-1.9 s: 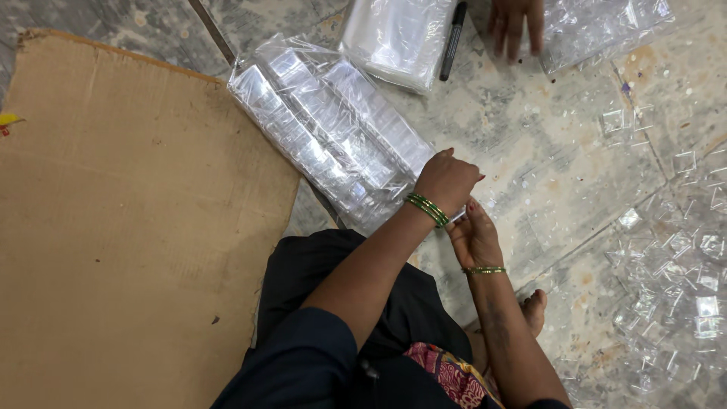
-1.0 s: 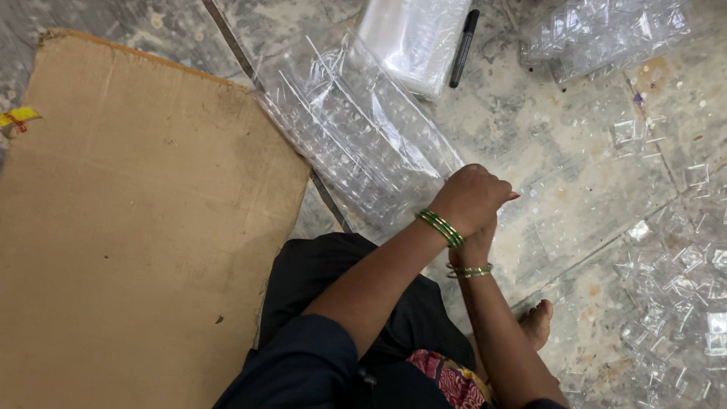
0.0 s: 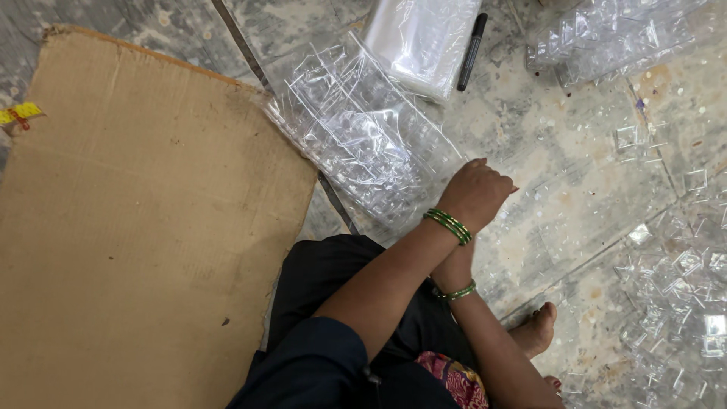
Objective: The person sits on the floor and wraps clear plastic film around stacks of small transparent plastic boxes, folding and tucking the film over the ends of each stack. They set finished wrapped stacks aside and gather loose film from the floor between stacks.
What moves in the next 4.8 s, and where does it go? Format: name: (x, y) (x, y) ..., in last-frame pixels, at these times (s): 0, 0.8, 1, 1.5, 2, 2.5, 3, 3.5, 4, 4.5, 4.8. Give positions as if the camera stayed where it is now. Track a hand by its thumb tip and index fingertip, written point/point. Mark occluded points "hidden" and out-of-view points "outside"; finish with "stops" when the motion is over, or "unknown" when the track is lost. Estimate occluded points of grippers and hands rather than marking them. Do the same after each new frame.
bagged stack of clear plastic boxes: (363, 131) (360, 134) (361, 135) (346, 123) (345, 126) (316, 107) (295, 107) (313, 117) (316, 125) stops
pink utility knife: hidden hidden hidden (428, 245) (450, 230) stops
left hand: (511, 192)/(497, 199) (517, 199)/(500, 202) (517, 203)/(501, 205) (479, 158)/(470, 131) (472, 205)/(463, 145) (467, 132)/(466, 134) (398, 91)/(399, 96) (454, 110)/(451, 116) (460, 119)/(455, 124) (438, 169)/(440, 156) (426, 159)/(429, 142)
right hand: (426, 230)/(432, 219) (462, 213)/(463, 197) (453, 213)/(458, 189) (439, 207)/(440, 184) (403, 249)/(424, 212) (380, 233)/(391, 196) (354, 257)/(353, 240) (398, 269)/(398, 248) (392, 265)/(394, 256) (393, 254)/(391, 234) (389, 253)/(389, 237)

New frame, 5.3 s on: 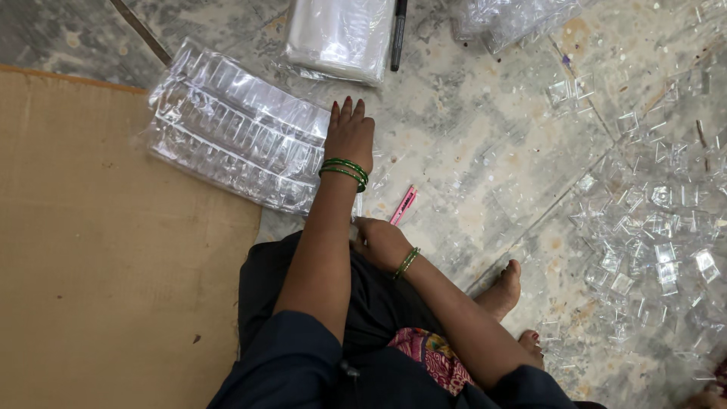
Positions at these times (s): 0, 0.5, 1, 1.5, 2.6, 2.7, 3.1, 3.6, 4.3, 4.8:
bagged stack of clear plastic boxes: (252, 134) (252, 134) (255, 135) (253, 135) (266, 138) (264, 137) (253, 132) (249, 129) (184, 114) (189, 112)
left hand: (360, 138)/(365, 132) (397, 141)/(392, 135) (413, 142)/(410, 136) (424, 185)/(410, 141) (389, 171)/(385, 174) (389, 171)/(386, 174) (393, 182)/(377, 168) (398, 185)/(373, 166) (358, 154)/(324, 143) (397, 128)/(386, 102)
right hand: (355, 242)/(355, 225) (354, 227)/(366, 180) (356, 208)/(354, 183) (345, 212)/(338, 195) (358, 220)/(351, 207) (357, 218)/(346, 200) (351, 221)/(350, 209) (381, 237)/(384, 225) (590, 366)/(586, 325) (387, 75)/(395, 57)

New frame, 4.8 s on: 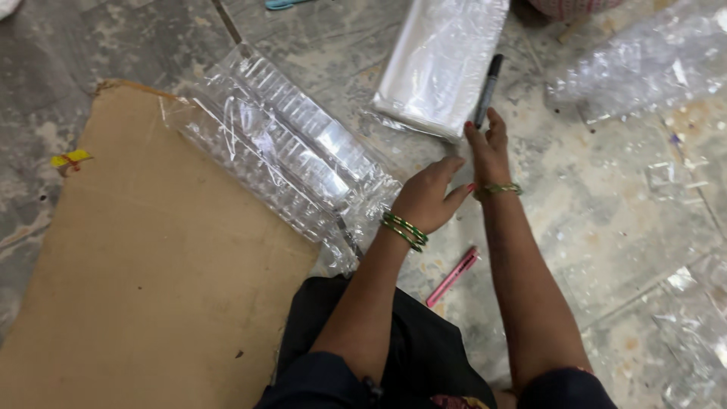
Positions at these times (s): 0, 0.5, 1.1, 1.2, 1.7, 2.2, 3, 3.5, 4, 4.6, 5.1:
pack of clear plastic bags: (441, 59) (395, 35) (396, 50) stops
empty clear plastic bag: hidden hidden (483, 85) (484, 86) (483, 93) (526, 140) (547, 256) (541, 272) (513, 311) (509, 279) (522, 283)
left hand: (469, 187)/(462, 158) (430, 146)/(427, 142) (445, 154)/(443, 155) (449, 157)/(446, 157) (443, 157)/(441, 156) (462, 167)/(445, 160) (495, 206)/(500, 203) (494, 209)/(497, 204) (490, 252)/(494, 255) (426, 173)/(427, 176) (440, 173)/(430, 168)
right hand: (465, 126)/(476, 109) (499, 74)/(500, 75) (489, 74)/(489, 64) (485, 78)/(488, 66) (497, 86)/(497, 87) (535, 219)/(535, 217) (449, 315)/(448, 302) (657, 316)/(624, 259) (617, 273)/(642, 279) (652, 310)/(591, 287) (659, 301)/(642, 304)

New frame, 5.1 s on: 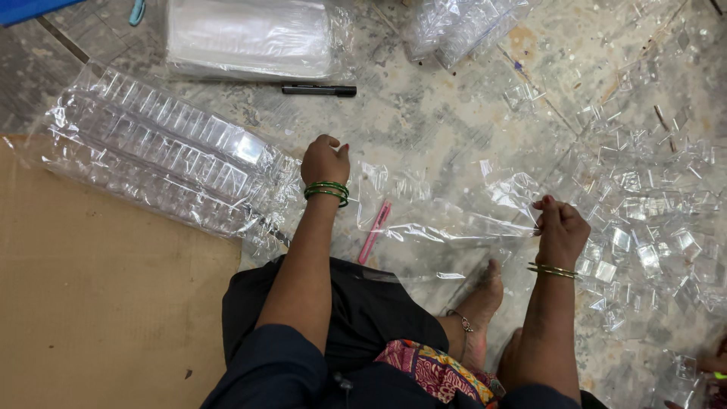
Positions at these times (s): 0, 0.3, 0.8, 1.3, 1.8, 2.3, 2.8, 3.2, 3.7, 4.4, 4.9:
empty clear plastic bag: (443, 222) (426, 221) (402, 234) (398, 226) (412, 231) (401, 221) (369, 234) (354, 224) (420, 199) (514, 143) (473, 156)
left hand: (346, 147)/(336, 145) (421, 162)/(400, 110) (433, 192)/(436, 186) (424, 160)/(418, 175) (431, 180)/(441, 177) (426, 161)/(402, 171) (435, 154)/(426, 174) (432, 156)/(432, 184) (391, 140)/(387, 151) (441, 213)/(432, 165) (427, 183)/(428, 185)
right hand: (547, 199)/(538, 206) (477, 196)/(477, 203) (460, 195)/(459, 192) (469, 176)/(466, 188) (478, 177)/(478, 204) (474, 182)/(505, 164) (431, 192)/(444, 204) (418, 186)/(430, 201) (471, 171)/(475, 171) (482, 147)/(491, 143) (481, 143)/(518, 127)

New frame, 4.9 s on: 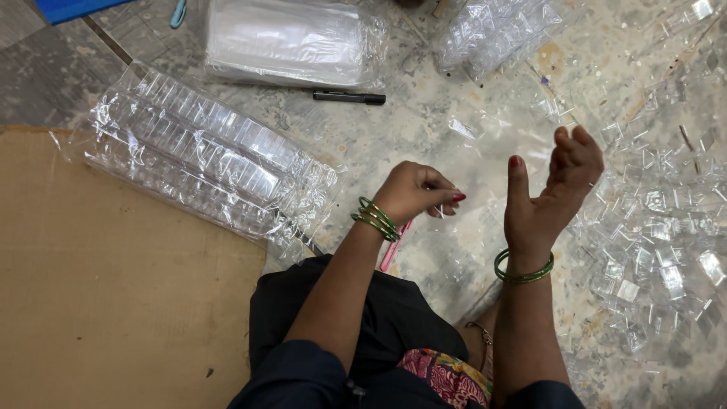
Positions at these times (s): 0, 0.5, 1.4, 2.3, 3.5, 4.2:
empty clear plastic bag: (505, 170) (473, 223) (535, 211) (493, 237) (460, 135) (487, 177)
left hand: (455, 195)/(455, 196) (456, 213)/(447, 207) (460, 200)/(453, 202) (442, 182)/(451, 180) (468, 211)/(466, 187) (437, 189)/(438, 179)
right hand: (517, 158)/(556, 144) (452, 191)/(456, 203) (496, 182)/(497, 202) (525, 191)/(517, 165) (495, 182)/(459, 182) (502, 186)/(458, 169)

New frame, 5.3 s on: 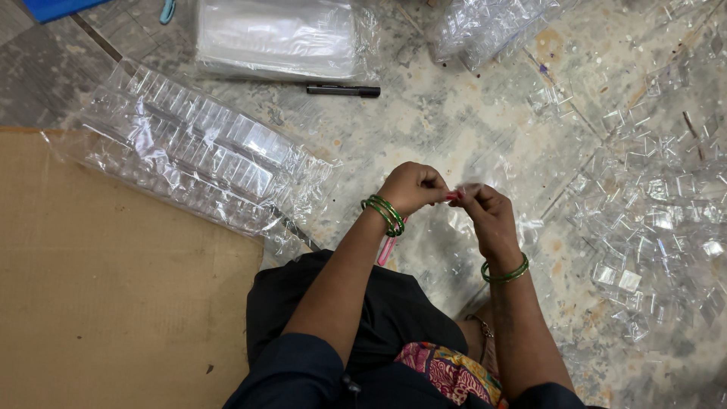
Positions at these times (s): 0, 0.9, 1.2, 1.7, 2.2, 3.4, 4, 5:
empty clear plastic bag: (483, 210) (491, 226) (478, 210) (494, 223) (495, 224) (483, 242) (484, 224) (491, 227)
left hand: (446, 197)/(442, 196) (457, 214)/(448, 207) (452, 202)/(440, 196) (435, 178)/(429, 178) (426, 182)/(425, 182) (444, 205)/(428, 197) (452, 210)/(439, 204) (446, 204)/(445, 205)
right hand: (461, 194)/(457, 196) (465, 193)/(463, 195) (470, 188)/(451, 189) (448, 194)/(445, 179) (444, 196)/(449, 183) (447, 198)/(443, 198) (458, 208)/(455, 210) (462, 197)/(461, 204)

